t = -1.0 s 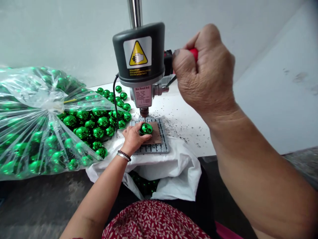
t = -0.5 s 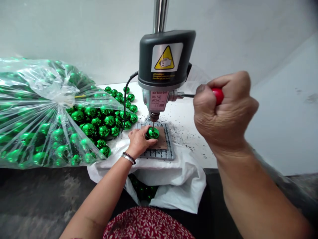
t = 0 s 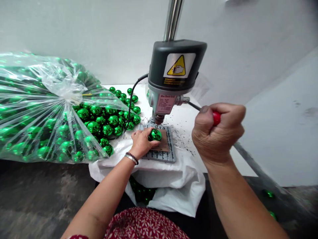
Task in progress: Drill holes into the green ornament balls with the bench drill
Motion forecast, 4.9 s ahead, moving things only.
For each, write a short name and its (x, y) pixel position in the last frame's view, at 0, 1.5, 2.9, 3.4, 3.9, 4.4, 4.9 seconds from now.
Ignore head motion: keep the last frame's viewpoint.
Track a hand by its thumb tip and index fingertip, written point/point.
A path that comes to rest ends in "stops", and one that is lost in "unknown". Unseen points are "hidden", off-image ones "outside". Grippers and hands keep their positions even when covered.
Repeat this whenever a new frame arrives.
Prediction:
drill feed lever with red knob: (215, 118) (230, 79) (229, 84) (227, 83) (226, 82) stops
green ornament ball: (108, 150) (107, 149) (136, 142) (148, 132) (153, 133) stops
left hand: (159, 143)/(154, 130) (112, 155)/(110, 148) (139, 144)/(135, 135) (152, 135)/(147, 127) (156, 139)/(153, 127) (158, 135)/(156, 127) (159, 137)/(156, 128)
right hand: (202, 112)/(205, 111) (215, 76)/(213, 77) (214, 76)/(218, 81) (213, 76)/(215, 80) (216, 76)/(213, 77) (215, 75)/(214, 75) (218, 77)/(214, 73)

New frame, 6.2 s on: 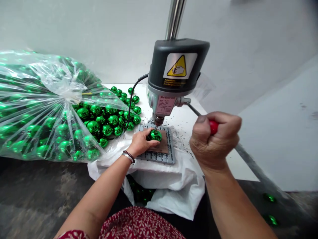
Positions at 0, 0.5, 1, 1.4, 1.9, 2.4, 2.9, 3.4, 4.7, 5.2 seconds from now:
drill feed lever with red knob: (212, 127) (230, 91) (235, 75) (235, 75) (234, 74) (236, 75) (237, 74) (237, 74) (234, 72) (229, 98)
green ornament ball: (156, 136) (155, 136) (148, 175) hidden hidden hidden hidden hidden hidden hidden
green ornament ball: hidden hidden hidden hidden hidden (123, 125) (127, 138) (145, 135) (155, 134) (155, 136)
left hand: (159, 143)/(157, 130) (158, 143)/(156, 131) (138, 146)/(141, 136) (124, 119)/(127, 117) (125, 119)/(130, 110) (121, 125)/(124, 120) (127, 134)/(127, 132) (148, 137)/(147, 130) (159, 140)/(155, 128) (160, 141)/(156, 130)
right hand: (200, 120)/(202, 119) (212, 90)/(211, 94) (223, 68)/(215, 72) (221, 68)/(213, 74) (224, 63)/(214, 73) (221, 68)/(216, 75) (223, 69)/(221, 77) (224, 67)/(229, 74) (218, 66)/(223, 70) (216, 89)/(216, 93)

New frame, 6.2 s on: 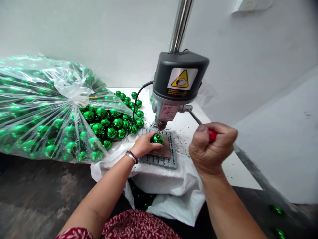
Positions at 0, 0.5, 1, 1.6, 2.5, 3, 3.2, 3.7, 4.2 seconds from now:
drill feed lever with red knob: (211, 135) (231, 89) (234, 88) (233, 88) (233, 87) (233, 96) (230, 107) (224, 120) (217, 130)
green ornament ball: (158, 140) (155, 141) (151, 160) hidden hidden hidden hidden hidden hidden
green ornament ball: hidden hidden hidden (137, 130) (155, 137) (157, 140) stops
left hand: (161, 146)/(159, 136) (159, 148)/(158, 138) (139, 133)/(142, 129) (137, 136)/(137, 127) (158, 140)/(155, 131) (160, 145)/(156, 133) stops
right hand: (199, 130)/(201, 129) (217, 84)/(218, 90) (219, 82)/(215, 85) (218, 81)/(220, 86) (216, 80)/(223, 86) (217, 87)/(220, 92) (214, 98)/(216, 101) (209, 113)/(211, 113) (205, 122)/(207, 122)

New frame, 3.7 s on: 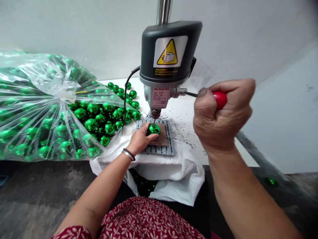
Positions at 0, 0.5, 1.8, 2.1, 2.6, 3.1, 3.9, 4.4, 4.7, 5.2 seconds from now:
drill feed lever with red knob: (219, 100) (212, 112) (227, 61) (227, 62) (227, 63) (226, 63) (224, 62) (225, 64) (226, 76) (219, 97)
green ornament ball: (136, 115) (136, 115) (139, 114) (139, 114) (139, 111) (143, 127) (149, 127) (153, 129) stops
left hand: (157, 135)/(153, 124) (157, 135)/(153, 124) (135, 117)/(140, 107) (136, 117)/(140, 111) (139, 117)/(138, 106) (144, 132)/(141, 120) (151, 132)/(149, 123) (157, 135)/(154, 122) (158, 136)/(157, 126) (158, 136)/(156, 127)
right hand: (202, 93)/(205, 94) (199, 105)/(201, 104) (206, 56)/(211, 61) (208, 53)/(210, 61) (205, 56)/(210, 62) (208, 55)/(213, 62) (209, 53)/(215, 60) (207, 57)/(214, 61) (209, 66)/(213, 73) (204, 89)/(209, 92)

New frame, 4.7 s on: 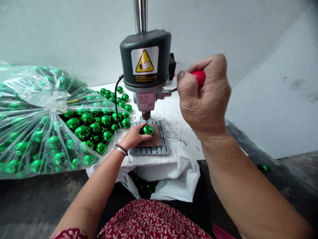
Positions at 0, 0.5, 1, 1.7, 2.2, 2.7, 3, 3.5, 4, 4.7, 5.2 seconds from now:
drill feed lever with red knob: (198, 79) (196, 97) (187, 119) (200, 61) (199, 62) (200, 61) (199, 63) (198, 63) (197, 62) (199, 72) (198, 95)
green ornament ball: (148, 131) (148, 131) (148, 132) (145, 159) hidden hidden hidden hidden hidden hidden hidden
green ornament ball: hidden hidden hidden hidden hidden (110, 134) (131, 142) (134, 134) (142, 130) (147, 131) (148, 132)
left hand: (152, 137)/(150, 127) (152, 137)/(149, 129) (151, 138)/(150, 131) (147, 171)/(148, 149) (88, 136)/(87, 123) (107, 137)/(107, 125) (133, 137)/(131, 135) (137, 133)/(133, 129) (147, 132)/(144, 126) (151, 136)/(146, 126) (152, 137)/(146, 127)
right hand: (182, 71)/(188, 76) (182, 91)/(188, 93) (176, 116)/(180, 116) (183, 57)/(185, 64) (183, 57)/(183, 61) (186, 58)/(185, 61) (182, 58)/(185, 63) (182, 57)/(186, 63) (181, 58)/(189, 63) (183, 65)/(188, 69) (183, 89)/(186, 92)

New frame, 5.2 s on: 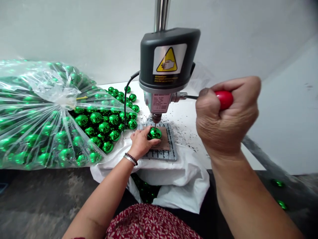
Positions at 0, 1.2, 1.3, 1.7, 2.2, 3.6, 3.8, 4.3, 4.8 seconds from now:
drill feed lever with red knob: (224, 100) (229, 68) (229, 68) (229, 69) (226, 75) (231, 71) (232, 71) (231, 71) (232, 74)
green ornament ball: (155, 134) (151, 138) (152, 146) (137, 203) hidden hidden hidden hidden hidden
green ornament ball: hidden hidden hidden hidden (102, 126) (151, 131) (152, 131) (152, 131) (155, 133)
left hand: (159, 140)/(153, 129) (158, 145)/(153, 134) (157, 155)/(153, 141) (115, 135)/(113, 127) (110, 127)/(100, 121) (155, 136)/(152, 125) (155, 135)/(153, 127) (155, 134)/(154, 130) (158, 140)/(155, 127)
right hand: (206, 93)/(209, 95) (214, 62)/(214, 68) (215, 62)/(212, 68) (207, 67)/(208, 64) (208, 65)/(208, 67) (211, 65)/(224, 70) (215, 65)/(225, 70) (214, 66)/(227, 68) (219, 67)/(227, 71)

